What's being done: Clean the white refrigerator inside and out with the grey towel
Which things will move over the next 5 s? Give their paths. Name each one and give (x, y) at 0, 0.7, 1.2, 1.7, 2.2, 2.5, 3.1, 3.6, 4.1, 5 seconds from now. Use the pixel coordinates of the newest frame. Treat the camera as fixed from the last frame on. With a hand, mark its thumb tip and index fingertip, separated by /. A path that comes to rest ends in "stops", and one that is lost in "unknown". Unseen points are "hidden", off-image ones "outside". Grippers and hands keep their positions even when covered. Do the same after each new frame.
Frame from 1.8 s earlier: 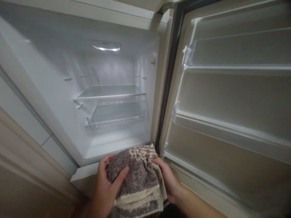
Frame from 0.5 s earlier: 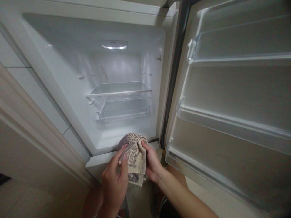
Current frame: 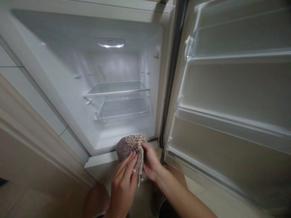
grey patterned towel: (131, 154) (127, 179) (117, 167) (109, 164) (116, 161) (121, 145) (122, 149) (122, 150) (121, 150) (121, 152)
left hand: (135, 168)/(139, 155) (110, 142)/(106, 137) (104, 155)/(101, 155) (85, 142)/(85, 148) (95, 150)/(96, 152) (98, 144)/(97, 143) (100, 157)/(101, 160) (106, 143)/(109, 140) (104, 147)/(105, 147) (94, 159)/(91, 161)
right hand: (139, 140)/(133, 141) (135, 159)/(133, 164) (139, 175)/(142, 174) (142, 149)/(141, 148) (142, 139)/(142, 143) (140, 131)/(143, 126) (144, 145)/(144, 140) (136, 134)/(136, 132) (141, 137)/(138, 136) (146, 143)/(148, 143)

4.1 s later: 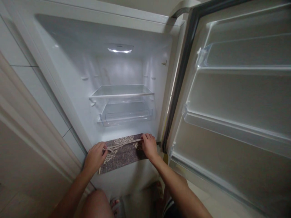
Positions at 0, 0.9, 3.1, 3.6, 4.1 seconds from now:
grey patterned towel: (124, 153) (125, 156) (83, 189) (99, 172) (120, 162)
left hand: (106, 150)/(106, 150) (98, 163)/(94, 164) unknown
right hand: (144, 140)/(141, 140) (151, 146)/(151, 147) (144, 161)/(145, 164) (151, 149)/(152, 150) (149, 125)/(148, 127)

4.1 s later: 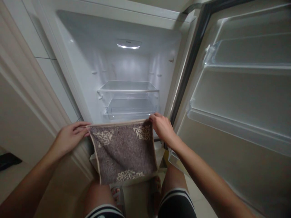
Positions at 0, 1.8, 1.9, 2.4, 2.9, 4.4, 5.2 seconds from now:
grey patterned towel: (124, 151) (127, 149) (127, 149) (127, 149) (113, 147) (136, 168) (138, 175)

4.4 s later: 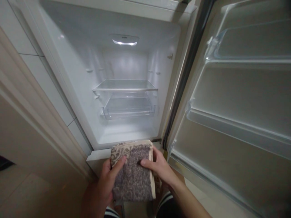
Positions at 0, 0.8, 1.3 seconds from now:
grey patterned towel: (133, 171) (135, 178) (208, 157)
left hand: (123, 157)/(123, 153) (127, 160)/(128, 160) (151, 163)/(150, 159)
right hand: (141, 161)/(141, 147) (142, 159)/(137, 158) (208, 176)/(200, 155)

